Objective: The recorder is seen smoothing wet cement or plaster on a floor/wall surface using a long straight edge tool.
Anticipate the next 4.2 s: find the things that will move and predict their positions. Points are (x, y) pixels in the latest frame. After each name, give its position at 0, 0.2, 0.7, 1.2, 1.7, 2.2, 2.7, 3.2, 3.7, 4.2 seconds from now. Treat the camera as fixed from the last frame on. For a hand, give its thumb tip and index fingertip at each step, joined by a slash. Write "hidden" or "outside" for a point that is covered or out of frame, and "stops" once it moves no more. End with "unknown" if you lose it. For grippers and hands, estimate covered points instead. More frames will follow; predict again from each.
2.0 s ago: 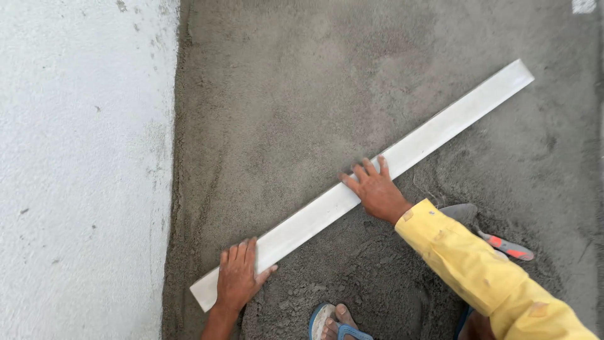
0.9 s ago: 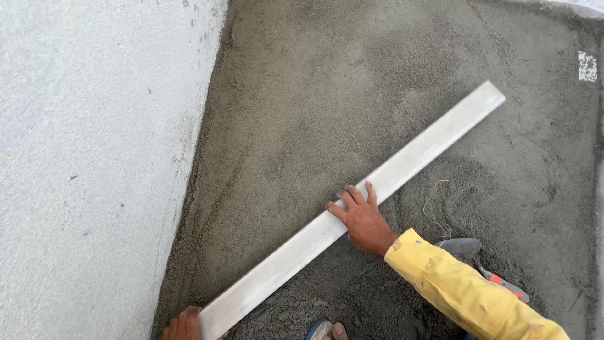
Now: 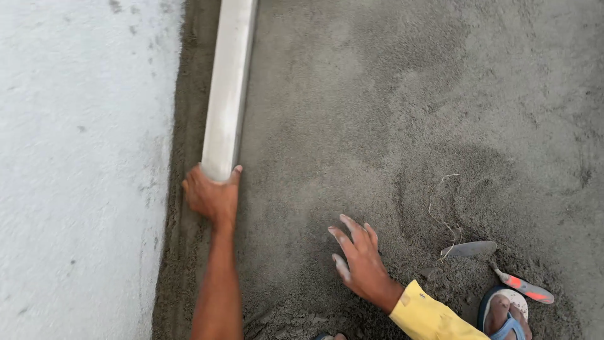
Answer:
long silver-white straight edge: (232, 76) (226, 71) (223, 54) (225, 37) (232, 30) (236, 27) (237, 55) (243, 29) outside outside
left hand: (243, 173)/(203, 168) (240, 150)/(199, 145) (242, 97)/(202, 87) (243, 67)/(205, 53) (247, 70)/(211, 51) (251, 67)/(216, 50) (254, 75)/(212, 50) (261, 60)/(214, 30) (270, 59)/(225, 29) (276, 76)/(230, 56)
right hand: (334, 255)/(331, 227) (336, 249)/(334, 222) (339, 248)/(338, 222) (346, 245)/(347, 219) (348, 243)/(349, 217) (352, 238)/(354, 210) (380, 213)/(376, 188) outside/(603, 285) (537, 172)/(525, 137) outside

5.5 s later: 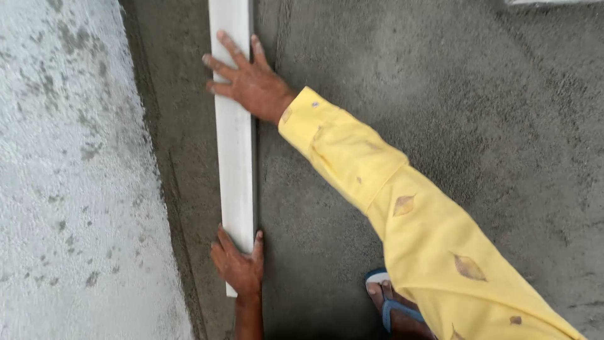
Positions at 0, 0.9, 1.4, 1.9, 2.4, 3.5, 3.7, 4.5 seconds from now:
long silver-white straight edge: (234, 123) (266, 130) (281, 121) (270, 117) (272, 117) (247, 126) (238, 131) (199, 153)
left hand: (262, 237)/(218, 232) (268, 236)/(228, 225) (272, 238)/(233, 222) (271, 236)/(230, 225) (274, 238)/(235, 224) (271, 244)/(230, 236) (267, 244)/(226, 239) (261, 250)/(220, 256)
right hand: (242, 94)/(215, 91) (276, 94)/(250, 88) (296, 96)/(270, 88) (277, 95)/(254, 89) (283, 92)/(260, 85) (254, 99)/(229, 97) (240, 102)/(217, 101) (191, 120)/(165, 123)

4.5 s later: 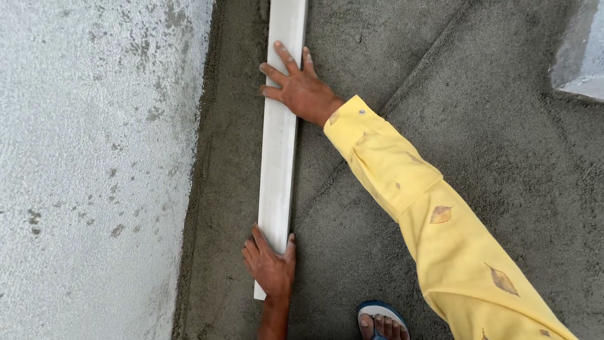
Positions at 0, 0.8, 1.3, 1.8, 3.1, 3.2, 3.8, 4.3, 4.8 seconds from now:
long silver-white straight edge: (279, 127) (285, 126) (296, 128) (310, 128) (365, 136) (369, 137) (381, 145) (377, 165) (364, 206)
left hand: (295, 236)/(255, 227) (298, 235)/(259, 224) (302, 236)/(263, 224) (307, 235)/(270, 220) (324, 239)/(294, 213) (325, 239)/(295, 212) (325, 243)/(299, 213) (318, 265)/(292, 234) (298, 308)/(276, 274)
right hand: (288, 96)/(264, 90) (296, 96)/(271, 90) (305, 97)/(283, 91) (323, 97)/(301, 91) (388, 112)/(368, 101) (392, 113)/(372, 102) (407, 123)/(387, 109) (401, 148)/(379, 131) (384, 200)/(362, 182)

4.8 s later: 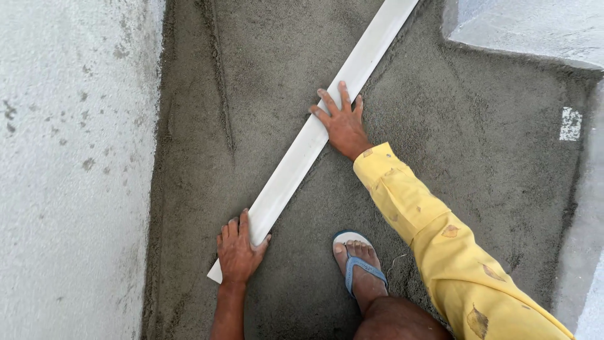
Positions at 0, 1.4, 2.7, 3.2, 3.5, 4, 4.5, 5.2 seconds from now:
long silver-white straight edge: (317, 129) (319, 217) (222, 118) (218, 78) (204, 75) (195, 80) (198, 88) (218, 84)
left hand: (269, 238)/(243, 211) (246, 315)/(223, 284) (221, 264)/(186, 249) (226, 203)/(191, 192) (223, 190)/(187, 181) (226, 185)/(188, 180) (231, 185)/(195, 181) (241, 191)/(205, 184)
right hand: (333, 123)/(313, 109) (337, 208)/(315, 192) (244, 99)/(214, 90) (234, 26)/(211, 16) (214, 8)/outside (197, 1)/outside (196, 6)/outside (226, 16)/(194, 3)

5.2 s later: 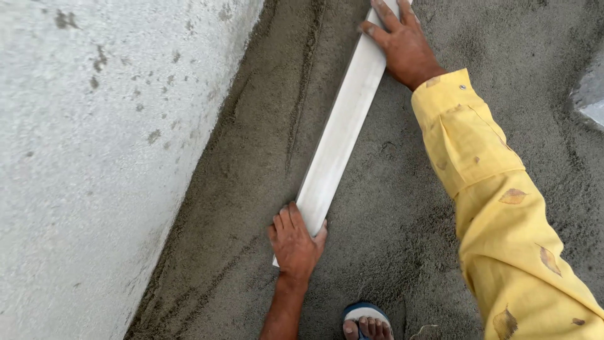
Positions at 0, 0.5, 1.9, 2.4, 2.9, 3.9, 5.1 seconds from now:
long silver-white straight edge: (349, 113) (347, 122) (369, 137) (354, 124) (359, 117) (348, 135) (424, 139)
left hand: (322, 225)/(289, 205) (325, 234)/(291, 216) (336, 250)/(304, 229) (321, 241)/(289, 224) (322, 237)/(292, 219) (325, 246)/(290, 226) (357, 250)/(332, 222)
right hand: (382, 51)/(362, 28) (378, 53)/(356, 37) (409, 81)/(393, 63) unknown

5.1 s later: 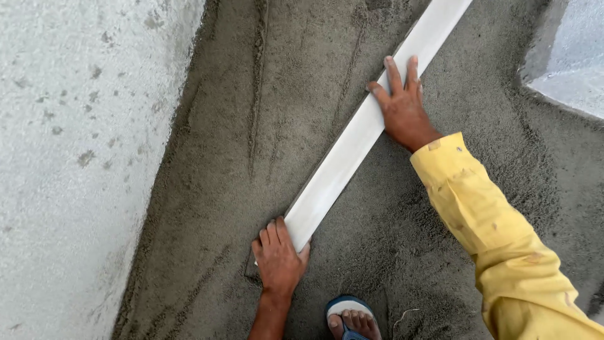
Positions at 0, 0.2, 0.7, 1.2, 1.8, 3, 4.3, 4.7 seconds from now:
long silver-white straight edge: (367, 126) (370, 125) (366, 124) (384, 129) (381, 126) (362, 119) (373, 128) (314, 122)
left hand: (308, 244)/(280, 218) (306, 242)/(279, 215) (310, 241)/(281, 216) (313, 248)/(286, 219) (317, 245)/(289, 219) (311, 238)/(280, 213) (308, 252)/(280, 229) (294, 246)/(256, 234)
right hand: (388, 111)/(374, 91) (387, 108)/(373, 87) (387, 103)/(370, 85) (401, 118)/(385, 94) (400, 113)/(383, 91) (383, 99)/(365, 80) (386, 106)/(370, 90) (329, 94)/(305, 81)

